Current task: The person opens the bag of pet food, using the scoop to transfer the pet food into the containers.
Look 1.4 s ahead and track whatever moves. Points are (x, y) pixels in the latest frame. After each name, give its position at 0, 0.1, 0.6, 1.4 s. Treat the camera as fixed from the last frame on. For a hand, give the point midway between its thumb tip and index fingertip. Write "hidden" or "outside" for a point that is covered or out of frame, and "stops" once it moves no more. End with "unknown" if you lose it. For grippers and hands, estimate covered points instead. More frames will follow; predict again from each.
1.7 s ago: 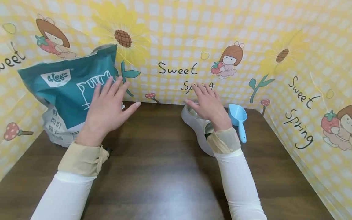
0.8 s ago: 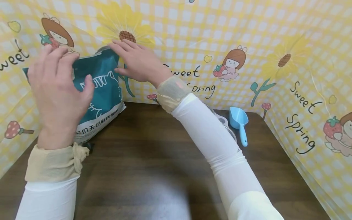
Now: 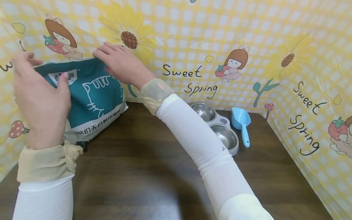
left hand: (43, 60) (48, 63) (51, 63) (60, 63)
right hand: (94, 63) (95, 63) (96, 61) (103, 63)

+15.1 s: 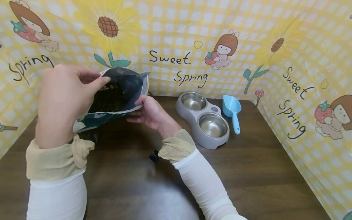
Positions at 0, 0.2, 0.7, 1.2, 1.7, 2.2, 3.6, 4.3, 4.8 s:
left hand: (99, 76) (96, 77) (89, 73) (93, 77) (91, 76) (94, 80) (95, 79) (89, 76) (93, 79)
right hand: (128, 102) (129, 103) (134, 107) (135, 109) (132, 119) (130, 120) (132, 118) (137, 124) (141, 122)

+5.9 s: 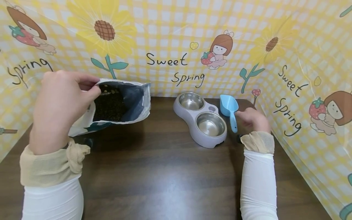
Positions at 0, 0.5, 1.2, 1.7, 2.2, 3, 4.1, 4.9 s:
light blue plastic scoop: (230, 109) (228, 109) (224, 109) (226, 106) (223, 90) (185, 84) (163, 101) (160, 106)
left hand: (92, 84) (94, 86) (97, 87) (97, 88) (96, 87) (97, 87) (99, 88) (105, 93)
right hand: (232, 118) (228, 124) (227, 119) (231, 116) (231, 104) (204, 101) (185, 110) (181, 113)

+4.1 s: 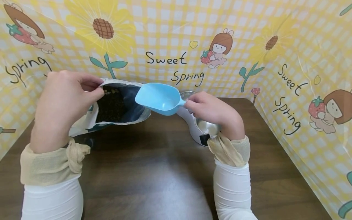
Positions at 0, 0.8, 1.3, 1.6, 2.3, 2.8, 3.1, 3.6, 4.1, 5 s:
light blue plastic scoop: (163, 100) (158, 105) (158, 104) (152, 107) (140, 105) (133, 106) (127, 115) (125, 118) (126, 112) (126, 118)
left hand: (98, 87) (104, 92) (103, 89) (103, 89) (104, 88) (107, 91) (108, 91) (109, 93) stops
right hand: (185, 109) (181, 113) (177, 112) (168, 114) (157, 113) (142, 116) (137, 121) (138, 122) (140, 118) (137, 123)

